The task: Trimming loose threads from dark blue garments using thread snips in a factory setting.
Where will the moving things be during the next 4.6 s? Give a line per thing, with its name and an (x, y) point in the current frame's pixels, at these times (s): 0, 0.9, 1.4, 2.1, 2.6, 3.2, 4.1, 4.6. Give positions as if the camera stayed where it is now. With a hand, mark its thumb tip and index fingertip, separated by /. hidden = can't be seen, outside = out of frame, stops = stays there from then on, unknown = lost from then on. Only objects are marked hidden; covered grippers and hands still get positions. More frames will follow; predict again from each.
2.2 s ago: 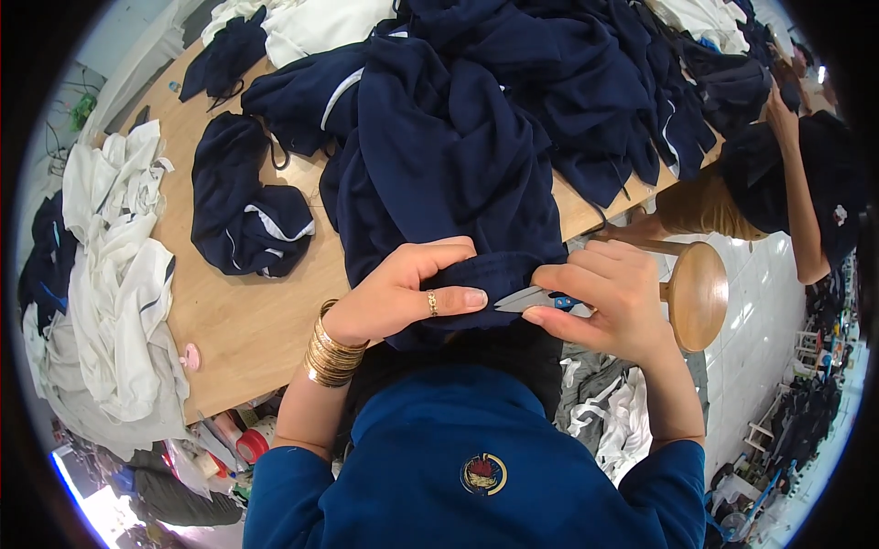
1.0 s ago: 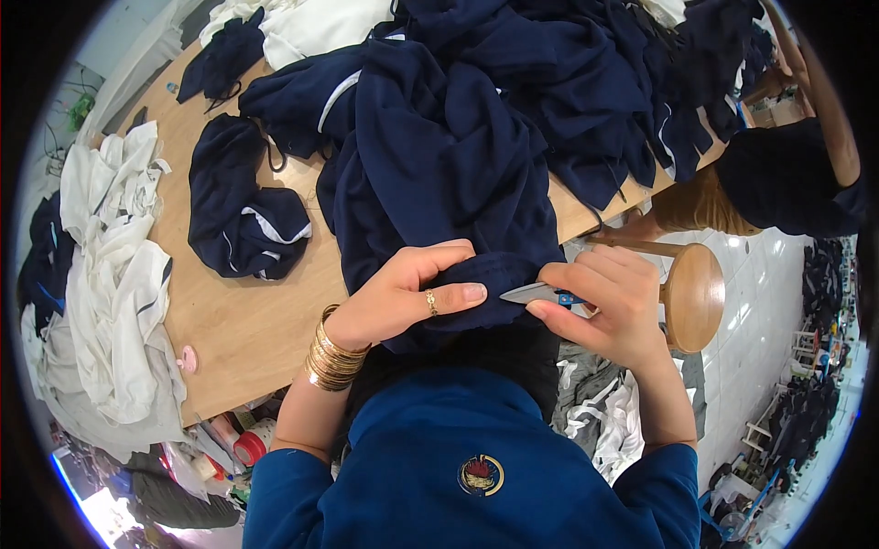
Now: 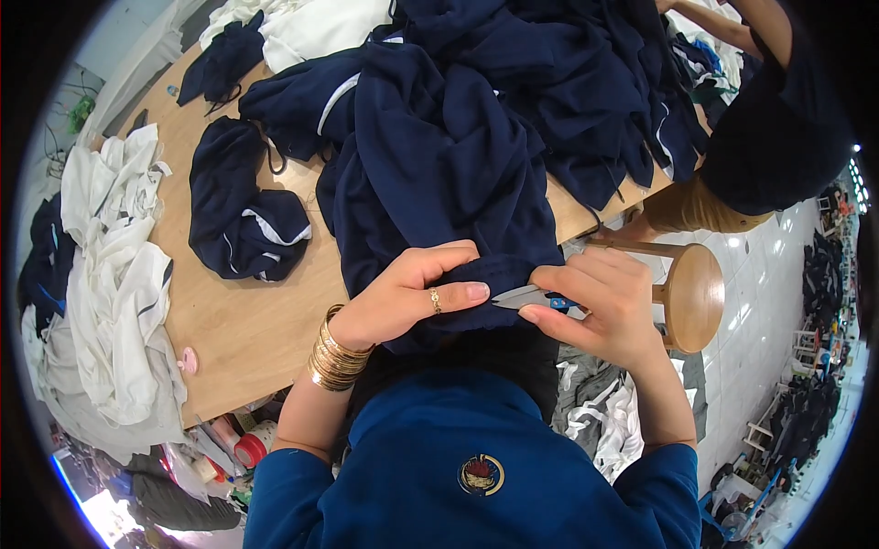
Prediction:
blue-handled thread snips: (536, 298) (516, 302) (563, 294) (519, 307) (496, 311) (496, 308) (551, 260) (549, 261)
left hand: (489, 290)/(469, 293) (474, 287)/(460, 297) (441, 257)/(425, 253) (411, 239)/(403, 251) (411, 237)/(405, 248) (411, 236)/(405, 247) (450, 275)/(452, 267) (443, 278)/(454, 278)
right hand: (530, 309)/(547, 283) (513, 313)/(531, 293) (537, 298)/(551, 279) (514, 306)/(521, 302) (495, 311)/(499, 307) (495, 307)/(499, 303) (511, 259)/(505, 241) (511, 294)/(506, 271)

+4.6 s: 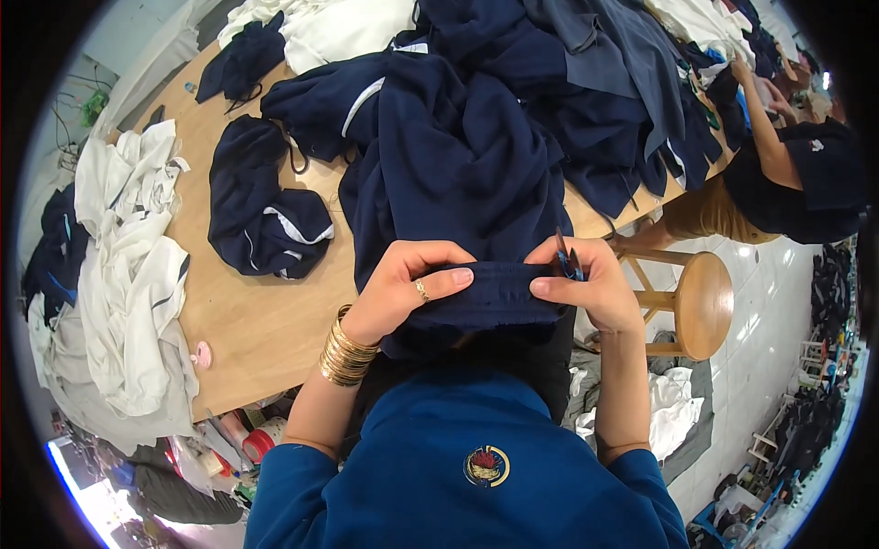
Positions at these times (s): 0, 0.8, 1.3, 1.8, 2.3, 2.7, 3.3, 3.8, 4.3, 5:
blue-handled thread snips: (567, 262) (543, 286) (543, 294) (543, 297) (537, 296) (535, 291) (540, 336) (533, 318) (541, 316) (516, 323)
dark blue garment with elastic band: (459, 199) (460, 194) (462, 199) (462, 198) (468, 192) (470, 191) (470, 193) (470, 193) (479, 186) (472, 197)
left hand: (467, 275)/(477, 276) (481, 269)/(483, 280) (489, 275)/(488, 288) (493, 277)/(488, 289) (492, 273)/(487, 285) (474, 267)/(472, 281) (475, 256)/(479, 270) (474, 262)/(476, 275) (478, 263)/(479, 275) (463, 265)/(462, 274)
right hand: (531, 292)/(526, 271) (522, 304)/(541, 269) (527, 309)/(549, 284) (527, 311)/(550, 286) (522, 306)/(546, 284) (510, 305)/(534, 277) (512, 313)/(502, 296) (517, 309)/(507, 296) (515, 304)/(506, 282) (499, 313)/(485, 289)

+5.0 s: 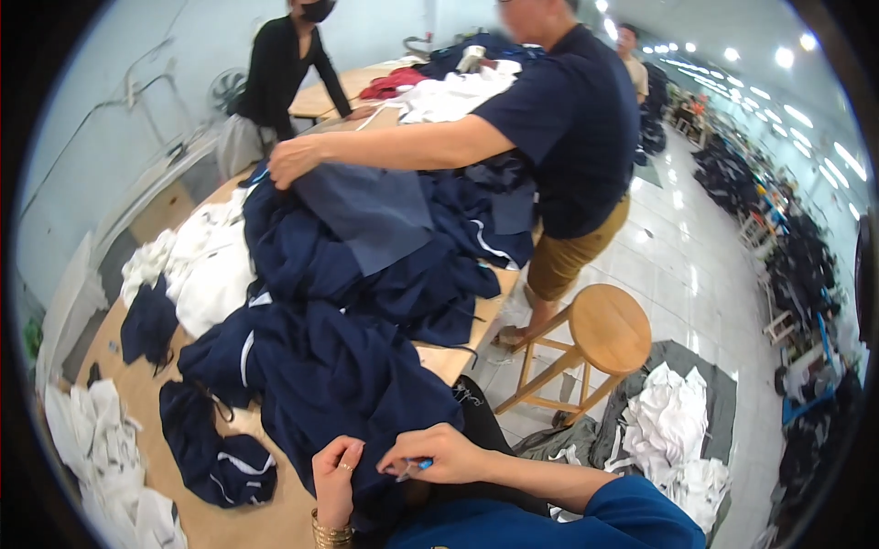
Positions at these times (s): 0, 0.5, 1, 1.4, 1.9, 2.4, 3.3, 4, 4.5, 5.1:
blue-handled thread snips: (416, 467) (429, 469) (419, 472) (449, 431) (419, 441) (416, 446) (416, 442) stops
dark blue garment with elastic band: (343, 398) (347, 395) (348, 399) (331, 403) (329, 408) (330, 410) (332, 407) stops
right hand: (402, 465)/(377, 456) (405, 471)/(382, 462) (409, 478)/(390, 470) (418, 438)/(413, 431) (408, 459)/(409, 434) (412, 458)/(411, 437) (412, 451)/(414, 433) (415, 452)/(417, 432) (416, 449)/(419, 432) (408, 450)/(411, 435)

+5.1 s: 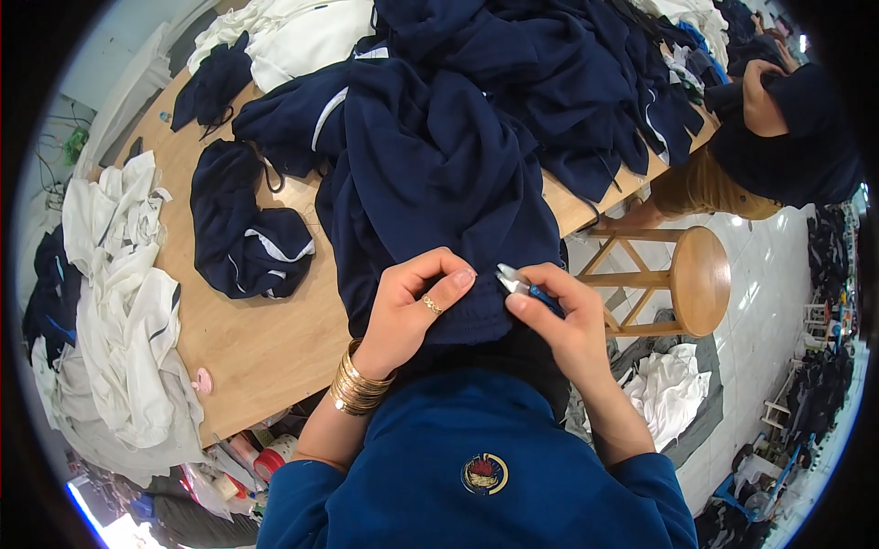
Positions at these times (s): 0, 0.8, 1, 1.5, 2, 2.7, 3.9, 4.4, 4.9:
right hand: (508, 300)/(517, 281) (516, 302)/(534, 282) (504, 303)/(514, 289) (505, 307)/(521, 278) (514, 310)/(528, 279) (517, 307)/(533, 283) stops

